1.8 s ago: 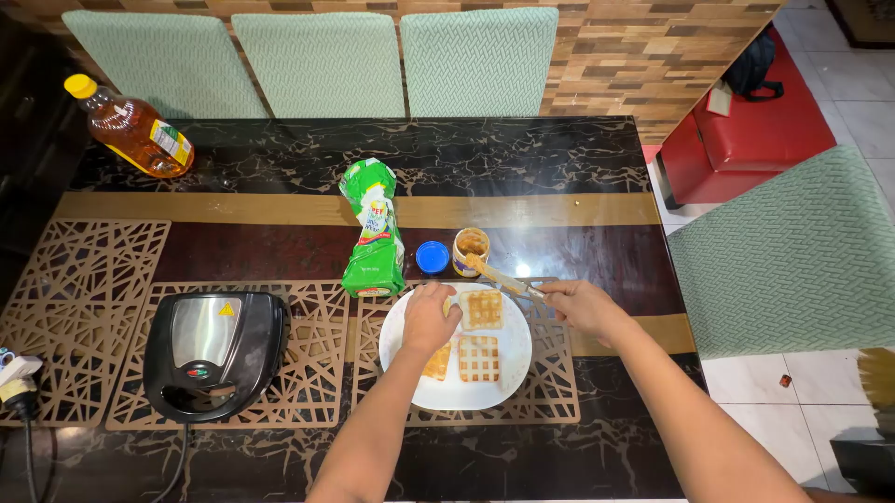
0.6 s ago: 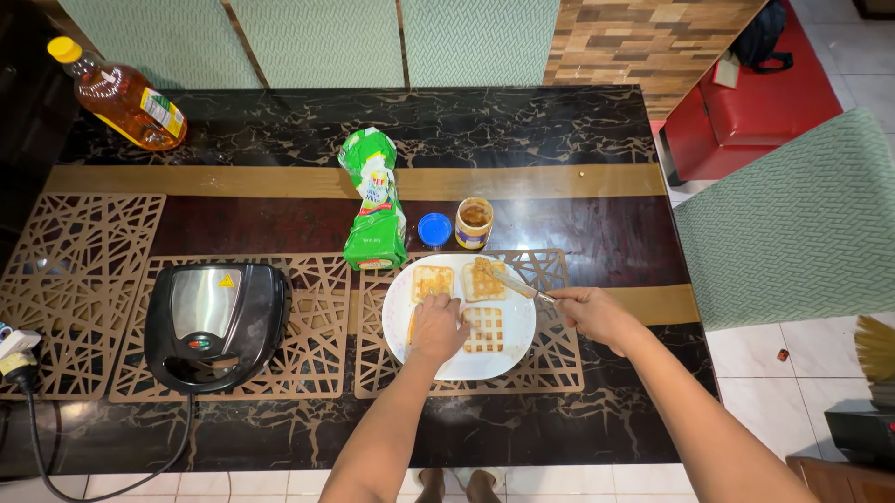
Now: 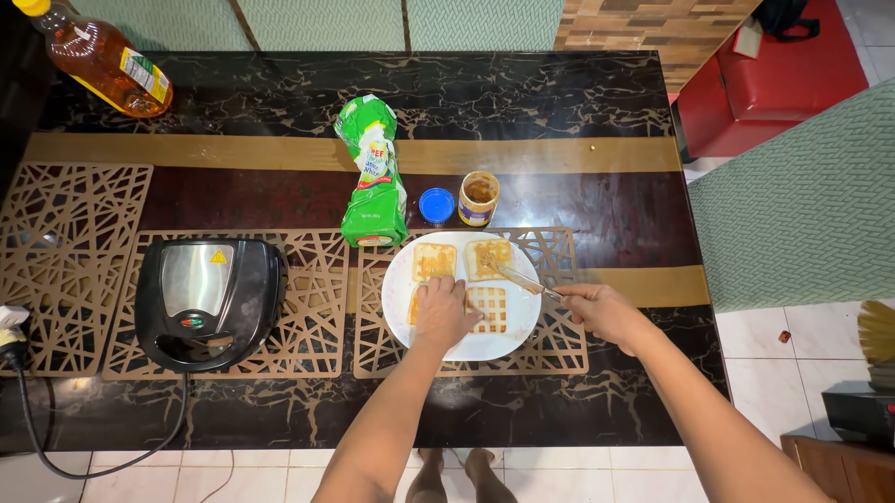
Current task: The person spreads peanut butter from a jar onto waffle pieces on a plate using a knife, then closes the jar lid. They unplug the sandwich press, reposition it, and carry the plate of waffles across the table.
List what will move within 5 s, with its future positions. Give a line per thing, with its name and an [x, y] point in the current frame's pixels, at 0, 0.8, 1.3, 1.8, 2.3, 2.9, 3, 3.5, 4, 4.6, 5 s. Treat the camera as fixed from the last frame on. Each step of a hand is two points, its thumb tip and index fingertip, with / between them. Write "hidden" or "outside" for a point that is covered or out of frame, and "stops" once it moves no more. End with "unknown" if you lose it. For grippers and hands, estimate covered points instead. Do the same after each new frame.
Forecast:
metal table knife: [533, 286] [533, 286] [532, 282] [535, 271] [543, 249] [549, 230] [551, 226] [550, 214] [548, 211] [548, 216] [549, 225]
square waffle piece: [485, 310] [485, 310] [485, 300] [481, 267] [479, 233] [477, 222] [477, 222] [479, 215] [479, 207] [479, 201] [480, 195]
left hand: [481, 317]/[462, 283] [477, 320]/[467, 288] [471, 300]/[470, 277] [469, 266]/[470, 257] [465, 229]/[468, 219] [462, 210]/[472, 203] [462, 208]/[473, 203] [464, 199]/[477, 194] [463, 189]/[476, 184] [465, 182]/[476, 175] [463, 178]/[475, 172]
right hand: [567, 305]/[555, 296] [568, 304]/[556, 298] [571, 301]/[556, 294] [569, 293]/[556, 283] [578, 273]/[561, 257] [577, 251]/[568, 234] [581, 249]/[570, 230] [581, 240]/[573, 218] [580, 239]/[572, 217] [581, 245]/[572, 223] [582, 253]/[574, 229]

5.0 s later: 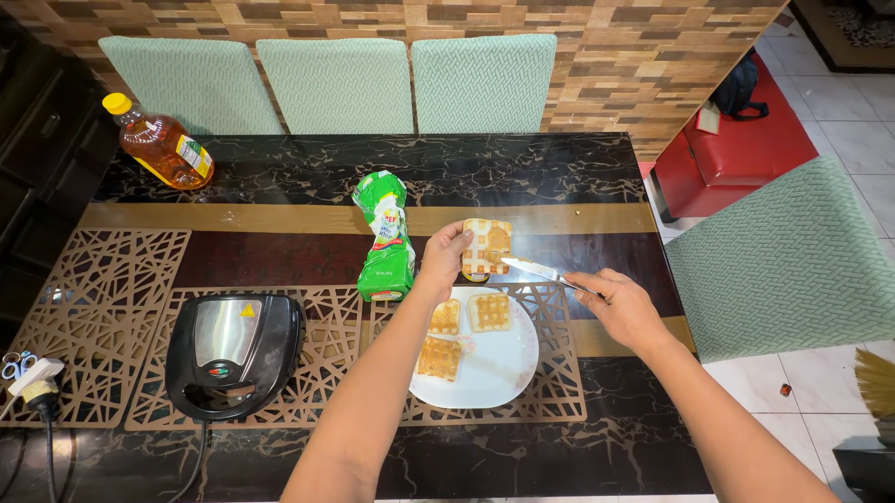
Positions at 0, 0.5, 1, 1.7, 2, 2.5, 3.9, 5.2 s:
metal table knife: [547, 272] [546, 286] [555, 251] [553, 267] [553, 276] [551, 277] [536, 262] [512, 279]
square waffle piece: [485, 247] [483, 247] [488, 249] [489, 250] [489, 246] [483, 243] [494, 242] [491, 223]
left hand: [470, 233]/[479, 227] [467, 232]/[477, 226] [472, 234]/[481, 229] [474, 234]/[484, 229] [472, 231]/[483, 225] [466, 230]/[475, 224] [469, 227]/[482, 221] [460, 214]/[473, 205]
right hand: [578, 296]/[569, 276] [579, 309]/[570, 289] [585, 279]/[579, 256] [584, 295]/[576, 272] [585, 304]/[576, 281] [584, 308]/[576, 285] [568, 290]/[557, 267] [546, 312]/[533, 303]

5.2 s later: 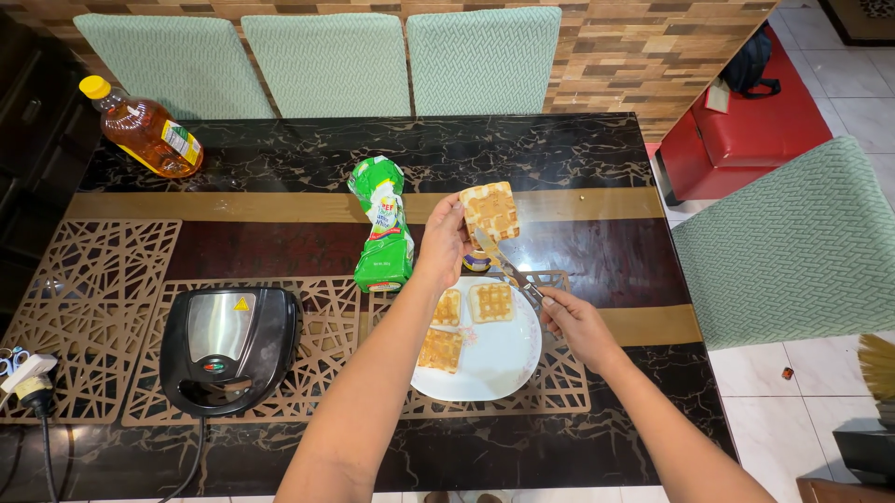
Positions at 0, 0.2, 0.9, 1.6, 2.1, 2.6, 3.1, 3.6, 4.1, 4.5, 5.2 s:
metal table knife: [512, 271] [513, 272] [517, 275] [543, 271] [528, 248] [512, 253] [514, 272] [534, 243] [517, 254] [523, 247] [523, 231]
left hand: [457, 205]/[470, 195] [456, 204]/[471, 195] [454, 207]/[468, 200] [445, 210]/[459, 201] [448, 216]/[456, 205] [451, 214]/[457, 202] [445, 214]/[448, 203] [448, 217]/[453, 204] [448, 215]/[454, 204] [449, 218]/[454, 205] [463, 218]/[470, 206]
right hand: [546, 304]/[533, 295] [545, 303]/[531, 293] [549, 308]/[534, 298] [570, 305]/[558, 294] [538, 277]/[536, 265] [529, 285]/[528, 271] [533, 293]/[527, 279] [551, 271]/[548, 259] [536, 284]/[535, 268] [540, 277]/[537, 263] [541, 260]/[537, 245]

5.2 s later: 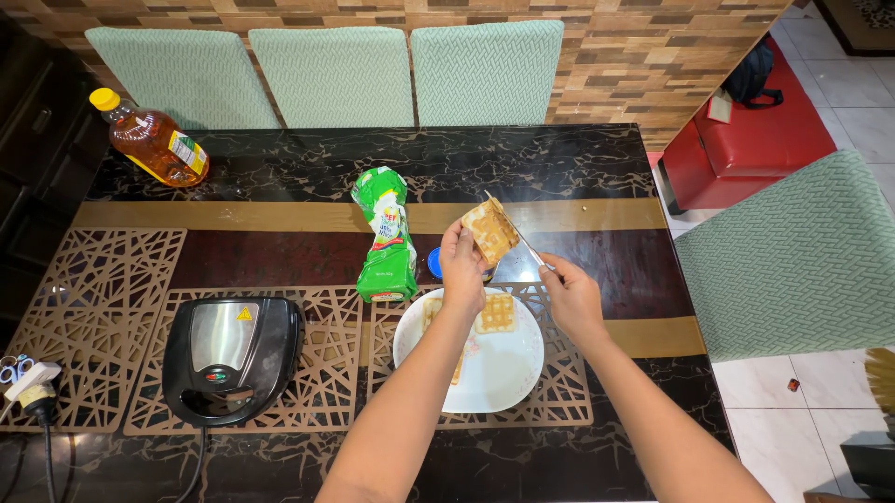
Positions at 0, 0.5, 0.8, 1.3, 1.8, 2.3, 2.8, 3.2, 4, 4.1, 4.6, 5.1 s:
metal table knife: [524, 242] [515, 250] [514, 254] [511, 261] [519, 267] [520, 252] [522, 266] [525, 270] [532, 270] [538, 269] [520, 271] [528, 262]
left hand: [464, 228]/[471, 216] [467, 228]/[472, 217] [468, 226]/[469, 216] [467, 225]/[466, 218] [466, 230]/[468, 225] [466, 230]/[470, 226] [457, 229]/[460, 224] [451, 229]/[452, 224] [455, 232]/[460, 226] stops
right hand: [542, 270]/[538, 256] [532, 278]/[531, 263] [530, 282]/[530, 266] [529, 287]/[527, 270] [536, 290]/[532, 274] [546, 282]/[543, 266] [552, 294]/[546, 276] [556, 302]/[552, 285] [560, 300]/[547, 293] [564, 298]/[552, 290] [542, 292]/[531, 286] [552, 286]/[538, 280]

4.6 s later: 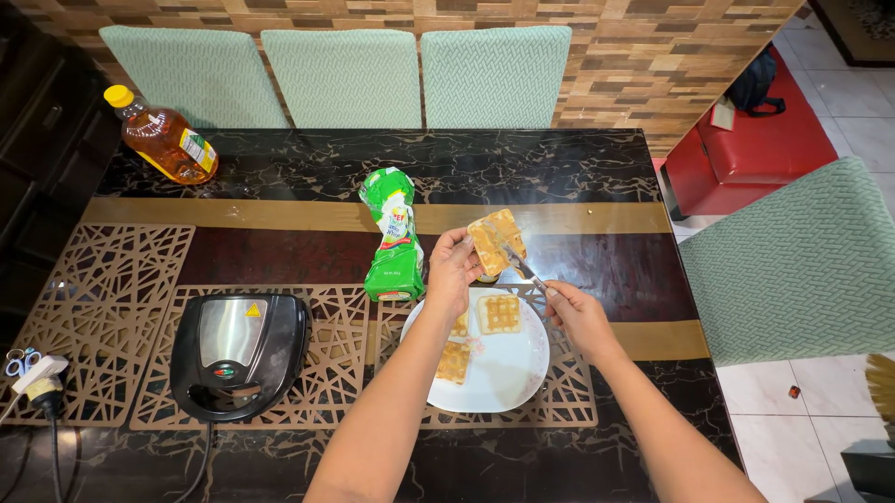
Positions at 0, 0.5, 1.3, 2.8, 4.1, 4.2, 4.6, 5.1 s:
metal table knife: [529, 274] [537, 265] [529, 258] [529, 264] [524, 270] [526, 275] [522, 293] [525, 296]
square waffle piece: [496, 242] [493, 245] [492, 245] [485, 259] [488, 253] [487, 252] [485, 248] [489, 243]
right hand: [551, 295]/[539, 289] [560, 290]/[547, 283] [552, 287]/[541, 280] [560, 288]/[549, 282] [552, 298]/[550, 283] [552, 304]/[548, 288] [549, 319]/[546, 300] [550, 321]/[538, 315]

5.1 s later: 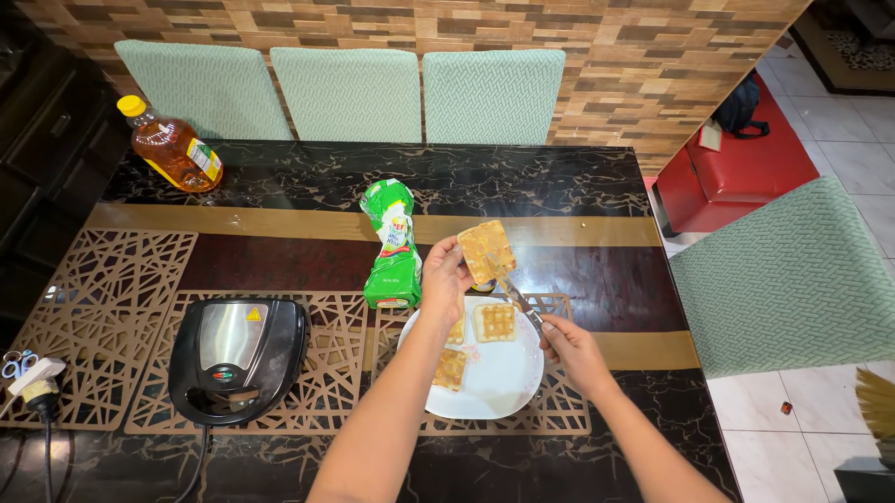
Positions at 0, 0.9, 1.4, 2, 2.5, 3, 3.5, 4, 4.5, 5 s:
metal table knife: [522, 303] [533, 296] [522, 309] [516, 306] [519, 283] [527, 321] [544, 310] [531, 314] stops
square waffle piece: [487, 251] [482, 253] [477, 254] [483, 259] [489, 264] [467, 267] [480, 330] [491, 361] [494, 359] [498, 355]
left hand: [456, 246]/[462, 239] [453, 249]/[458, 240] [448, 250]/[453, 244] [455, 255]/[459, 248] [462, 260]/[468, 253] [440, 261]/[445, 255] [456, 322]/[459, 315] [472, 349]/[476, 345] [473, 346]/[477, 341] [478, 343]/[480, 337]
right hand: [546, 328]/[534, 322] [548, 328]/[546, 317] [538, 338]/[536, 325] [536, 335]/[536, 320] [543, 315]/[544, 300] [557, 350]/[553, 335] [570, 339]/[567, 326] [558, 341]/[555, 327] stops

